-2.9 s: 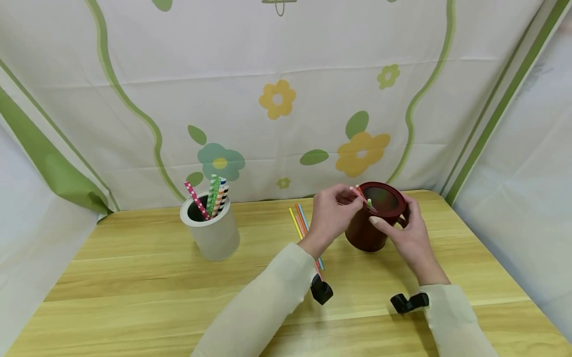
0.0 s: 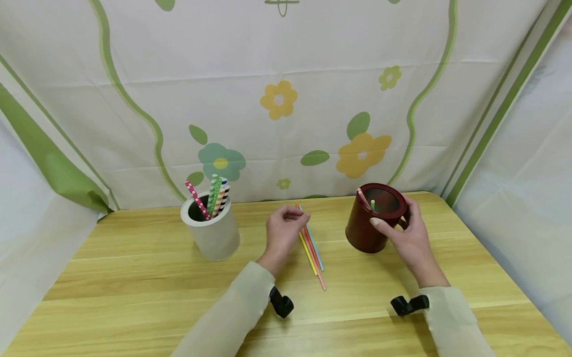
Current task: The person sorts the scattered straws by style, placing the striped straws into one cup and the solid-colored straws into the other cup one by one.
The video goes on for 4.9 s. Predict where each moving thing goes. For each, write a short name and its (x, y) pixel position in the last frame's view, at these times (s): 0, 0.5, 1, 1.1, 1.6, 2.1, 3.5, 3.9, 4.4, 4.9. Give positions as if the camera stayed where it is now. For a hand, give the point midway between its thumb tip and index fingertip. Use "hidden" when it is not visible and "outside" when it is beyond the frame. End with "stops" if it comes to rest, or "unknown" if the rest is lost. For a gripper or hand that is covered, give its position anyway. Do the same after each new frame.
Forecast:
yellow straw: (305, 246) (305, 246) (305, 246) (303, 242) (303, 242) (301, 241) (298, 235) (299, 222) (303, 208) (311, 192)
left hand: (307, 216) (299, 226) (300, 228) (299, 228) (298, 232) (298, 231) (296, 217) (296, 205) (299, 196) (305, 183)

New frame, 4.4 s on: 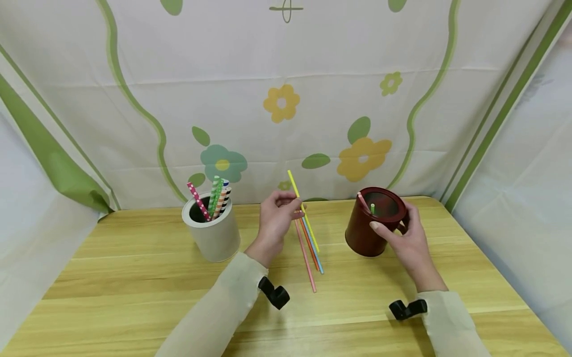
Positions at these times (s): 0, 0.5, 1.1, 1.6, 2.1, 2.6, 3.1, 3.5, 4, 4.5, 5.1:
yellow straw: (304, 210) (312, 195) (325, 183) (338, 184) (346, 188) (356, 193) (360, 195) (360, 196) (360, 197) (367, 196) (367, 196)
left hand: (300, 198) (306, 186) (319, 176) (331, 176) (341, 184) (357, 193) (363, 198) (364, 200) (363, 200) (362, 200) (344, 203)

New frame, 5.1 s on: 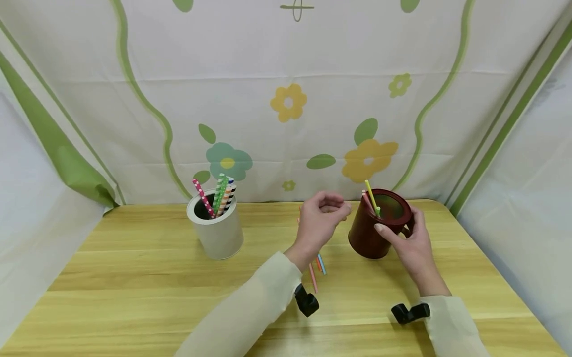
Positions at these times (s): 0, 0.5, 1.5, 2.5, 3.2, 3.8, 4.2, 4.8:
pink straw: (313, 275) (313, 275) (313, 275) (303, 259) (303, 259) (301, 254) (305, 235) (326, 183)
left hand: (349, 205) (313, 214) (303, 235) (303, 241) (302, 238) (299, 231) (301, 210) (321, 169)

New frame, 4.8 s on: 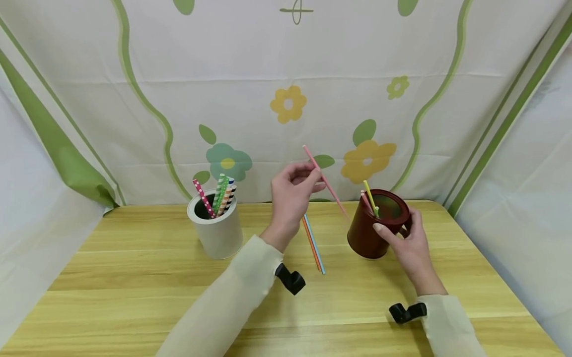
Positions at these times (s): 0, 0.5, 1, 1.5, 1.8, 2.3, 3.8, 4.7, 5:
pink straw: (324, 180) (345, 173) (356, 189) (361, 192) (364, 196) stops
left hand: (320, 170) (338, 160) (355, 185) (365, 191) (369, 195) (369, 197) (371, 207) (350, 205) (328, 210)

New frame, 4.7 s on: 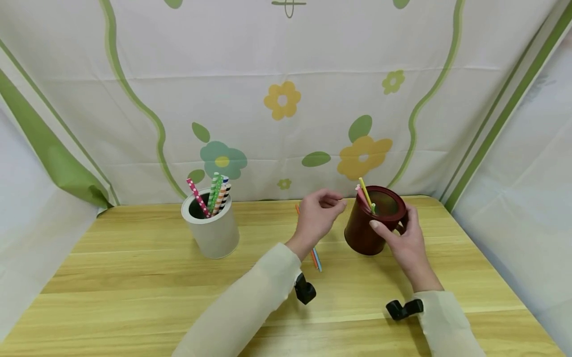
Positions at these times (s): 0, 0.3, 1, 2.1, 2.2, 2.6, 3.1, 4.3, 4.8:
orange straw: (314, 258) (314, 258) (314, 258) (302, 239) (301, 239) (300, 238) (300, 238) (297, 238) (308, 234)
light blue straw: (317, 259) (317, 259) (317, 259) (305, 239) (304, 239) (303, 239) (305, 244) stops
left hand: (346, 202) (324, 208) (305, 228) (304, 234) (303, 235) (302, 234) (304, 233) (297, 223) (303, 214)

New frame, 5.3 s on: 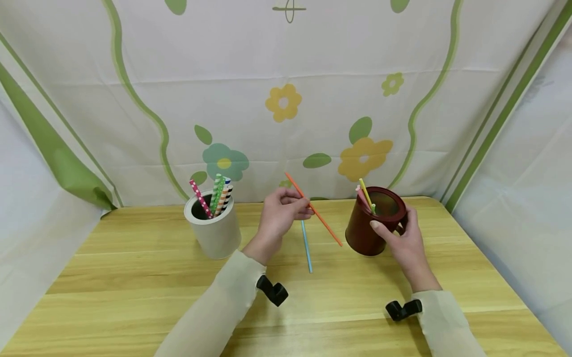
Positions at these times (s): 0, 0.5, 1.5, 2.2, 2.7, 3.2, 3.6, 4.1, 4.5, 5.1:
orange straw: (314, 209) (319, 191) (344, 192) (356, 193) (356, 198) (358, 199) (367, 198) stops
left hand: (307, 199) (317, 190) (346, 191) (361, 195) (363, 202) (366, 207) (367, 207) (366, 207) (358, 208) (320, 216)

